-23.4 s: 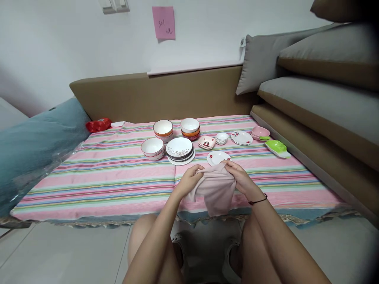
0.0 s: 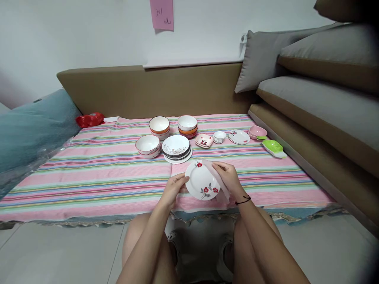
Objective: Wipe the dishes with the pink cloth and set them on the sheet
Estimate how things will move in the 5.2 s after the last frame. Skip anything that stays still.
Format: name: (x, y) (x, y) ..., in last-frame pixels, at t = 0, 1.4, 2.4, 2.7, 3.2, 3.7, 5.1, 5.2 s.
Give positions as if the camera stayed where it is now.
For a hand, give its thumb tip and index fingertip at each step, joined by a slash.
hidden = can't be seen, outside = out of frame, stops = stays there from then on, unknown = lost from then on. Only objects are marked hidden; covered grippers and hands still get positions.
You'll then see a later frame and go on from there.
pink cloth: (220, 186) (211, 182) (216, 183) (216, 183) (213, 186) (214, 181) (216, 179) (218, 179)
white plate with red flowers: (203, 180) (200, 168) (206, 169) (203, 175) (201, 176) (200, 176) (201, 167) (203, 170)
left hand: (191, 177)/(193, 180) (207, 183)/(206, 185) (188, 174)/(188, 169) (196, 177)/(197, 179) (191, 177)/(194, 180) (191, 176)/(194, 180) (194, 172)/(195, 175) (195, 172)/(194, 179)
right hand: (212, 164)/(209, 164) (212, 163)/(210, 165) (219, 161)/(217, 163) (216, 162)/(212, 163) (210, 165)/(209, 166) (213, 164)/(211, 165) (215, 160)/(211, 159) (215, 161)/(211, 161)

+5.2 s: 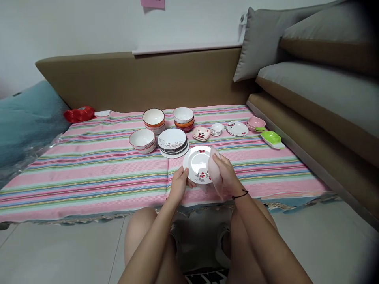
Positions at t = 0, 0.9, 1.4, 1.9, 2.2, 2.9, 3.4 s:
pink cloth: (216, 173) (207, 187) (211, 176) (215, 176) (216, 178) (204, 180) (211, 184)
white plate with red flowers: (200, 164) (205, 196) (199, 164) (200, 163) (200, 174) (189, 171) (199, 187)
left hand: (191, 167)/(190, 174) (194, 172)/(194, 180) (197, 171)/(197, 164) (195, 170)/(191, 159) (186, 165)/(190, 163) (170, 164)/(178, 163) (184, 167)/(189, 173)
right hand: (213, 154)/(209, 155) (207, 172)/(203, 176) (213, 155)/(207, 152) (215, 156)/(210, 156) (211, 159)/(206, 162) (203, 162)/(199, 165) (204, 164)/(207, 172)

